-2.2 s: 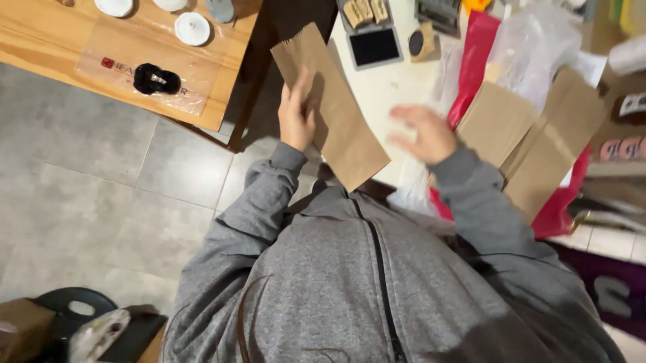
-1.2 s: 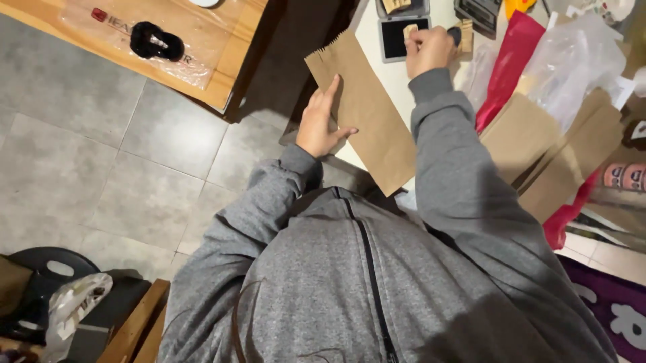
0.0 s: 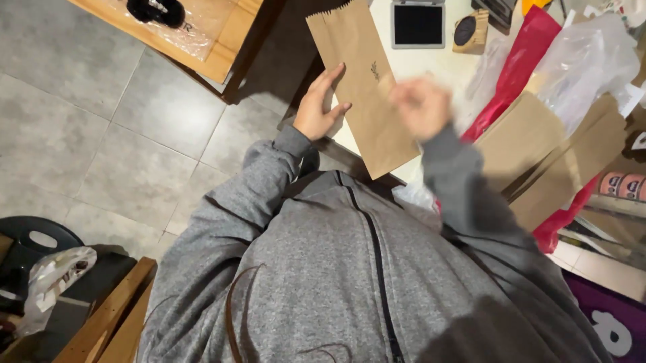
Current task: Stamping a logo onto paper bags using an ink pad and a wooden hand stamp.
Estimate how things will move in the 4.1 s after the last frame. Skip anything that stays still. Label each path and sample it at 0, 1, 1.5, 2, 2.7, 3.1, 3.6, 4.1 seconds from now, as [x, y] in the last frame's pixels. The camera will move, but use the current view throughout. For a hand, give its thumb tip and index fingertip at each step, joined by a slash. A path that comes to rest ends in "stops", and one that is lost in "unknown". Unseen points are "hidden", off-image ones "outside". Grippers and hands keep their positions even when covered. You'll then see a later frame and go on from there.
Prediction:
brown paper bag: [363, 89] [359, 97] [361, 97] [356, 88] [355, 102] [357, 102] [355, 97] [352, 102]
small wooden stamp: [387, 87] outside outside stops
small wooden stamp: outside outside [417, 30] [344, 95] [438, 13] [433, 43] [393, 124] outside
left hand: [345, 109]/[342, 67] [339, 117]/[331, 71] [342, 119]/[334, 73] [349, 127]/[329, 69] [344, 130]/[323, 72] [347, 127]/[324, 69] [345, 125]/[323, 66] [343, 127]/[319, 70]
right hand: [401, 100]/[397, 91] outside [417, 43]/[417, 36] [352, 109]/[347, 102] [441, 22]/[448, 9] [433, 49]/[438, 42] [392, 136]/[392, 131] outside

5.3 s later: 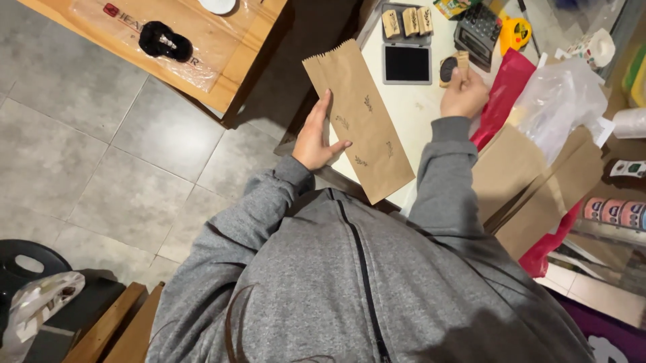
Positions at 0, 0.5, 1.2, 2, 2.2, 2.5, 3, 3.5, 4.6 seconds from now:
brown paper bag: [358, 121] [357, 120] [361, 125] [364, 117] [366, 126] [376, 137] [289, 165] outside outside
large wooden stamp with round die: [454, 70] [418, 58] [404, 87] [376, 128] [441, 77] [443, 61] [436, 49] [429, 38] [429, 38]
left hand: [347, 145]/[328, 91] [348, 143]/[329, 91] [350, 145]/[332, 92] [352, 142]/[339, 89] [348, 146]/[336, 94] [345, 152]/[347, 114] [272, 187]/[262, 155] [10, 257]/outside outside
right hand: [457, 72]/[464, 69] [409, 64]/[425, 51] [395, 94]/[408, 85] [368, 142]/[379, 129] [444, 87]/[451, 74] [464, 57]/[461, 61] [423, 32]/[424, 19] [61, 153]/[46, 146] outside

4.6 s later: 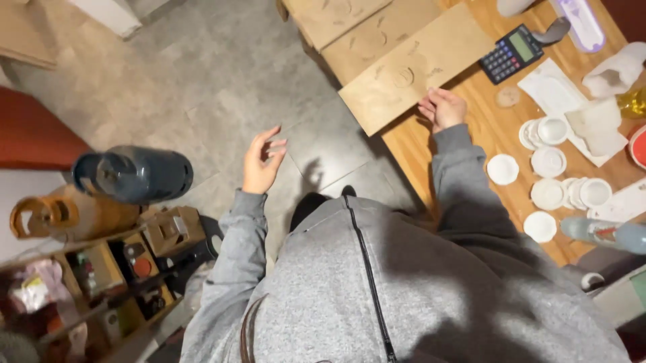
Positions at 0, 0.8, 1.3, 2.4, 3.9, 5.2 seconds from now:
brown paper bag: [416, 69] [466, 125] [466, 125] hidden hidden hidden
left hand: [283, 150]/[277, 128] [352, 99]/[362, 87] outside outside outside outside
right hand: [431, 90]/[433, 89] [419, 180]/[426, 177] outside outside outside outside

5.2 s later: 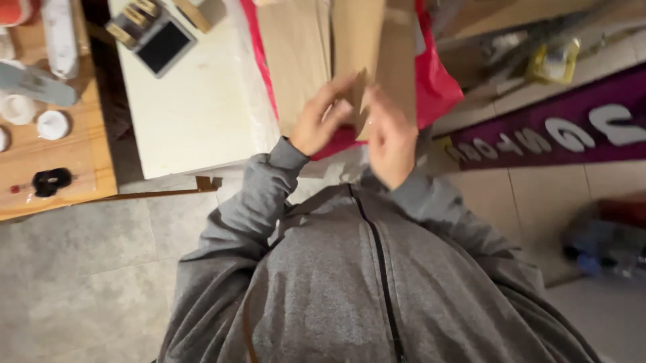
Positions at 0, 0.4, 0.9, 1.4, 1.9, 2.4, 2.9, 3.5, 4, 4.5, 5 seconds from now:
brown paper bag: [373, 61] [244, 94] [226, 120] [239, 119] stops
small wooden stamp: [147, 6] [147, 6] [147, 6] [147, 6] [147, 6] [147, 6] [147, 6] [147, 6] [147, 6] [223, 0] [226, 41]
small wooden stamp: [120, 33] [120, 33] [120, 33] [185, 33] [218, 42] [221, 97] [203, 39] [212, 156] [148, 53] [139, 40] [139, 40]
left hand: [349, 108]/[351, 80] [201, 98]/[223, 62] [152, 145]/[141, 147] [160, 142]/[138, 131] [190, 155]/[132, 126] [191, 152]/[135, 122] [187, 153]/[135, 129] [177, 151]/[142, 131] [175, 148]/[140, 130] [168, 145]/[134, 124] [180, 151]/[131, 130]
right hand: [371, 115]/[367, 91] [271, 190]/[248, 183] [247, 121]/[241, 98] [127, 47]/[132, 42] [172, 58]/[167, 54] [185, 113]/[182, 106] [178, 50]/[174, 46] [197, 160]/[191, 161] [147, 59]/[136, 53] [163, 12]/[158, 3] [174, 57]/[175, 59]

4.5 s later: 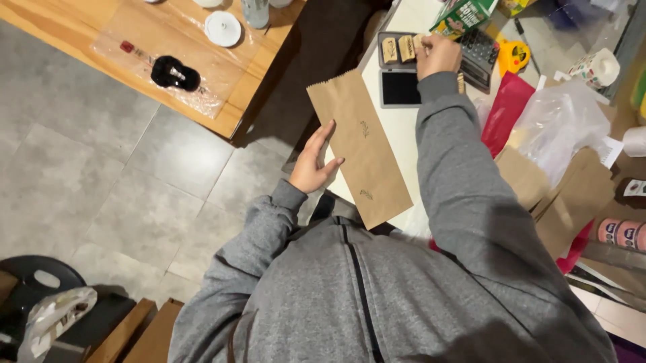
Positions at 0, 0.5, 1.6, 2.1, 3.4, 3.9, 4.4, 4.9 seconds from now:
brown paper bag: [360, 147] [350, 169] [349, 178] [360, 174] [389, 180] [373, 169] [377, 176] [371, 166]
small wooden stamp: [421, 44] [404, 88] [411, 85] [394, 166] [424, 52] [424, 52] hidden hidden
large wooden stamp with round die: [452, 92] [452, 92] [452, 92] [452, 92] [417, 80] [412, 82] [418, 86] [377, 158]
left hand: [339, 162]/[333, 124] [343, 176]/[327, 126] [345, 176]/[322, 124] [348, 175]/[325, 124] [351, 178]/[325, 125] [351, 176]/[329, 125] [351, 172]/[330, 125] [352, 162]/[334, 120]
right hand: [420, 49]/[425, 40] [404, 99]/[403, 99] [411, 95]/[413, 89] [393, 174]/[392, 175] [417, 99]/[427, 88] [402, 90]/[417, 82] [407, 95]/[423, 84] [364, 172]/[375, 157]

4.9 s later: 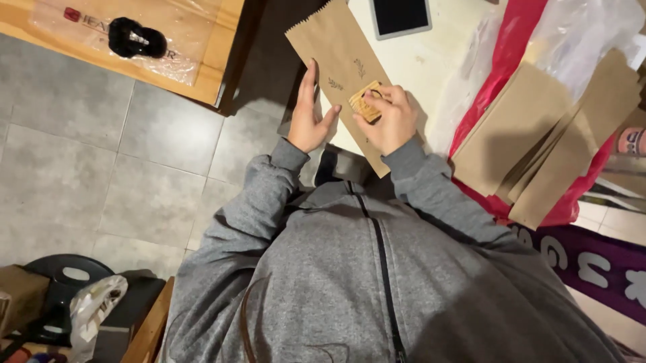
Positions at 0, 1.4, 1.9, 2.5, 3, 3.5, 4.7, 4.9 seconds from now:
brown paper bag: [348, 81] outside outside outside outside outside hidden hidden
brown paper bag: [577, 139] [577, 139] [577, 139] [577, 139] [577, 139] [577, 139] [577, 139] [591, 271]
large wooden stamp with round die: [369, 102] hidden hidden hidden hidden hidden [471, 112] [471, 112]
left hand: [342, 107]/[314, 61] [158, 233]/[155, 248] outside outside outside outside [478, 306]/[483, 310] [505, 287]/[507, 290]

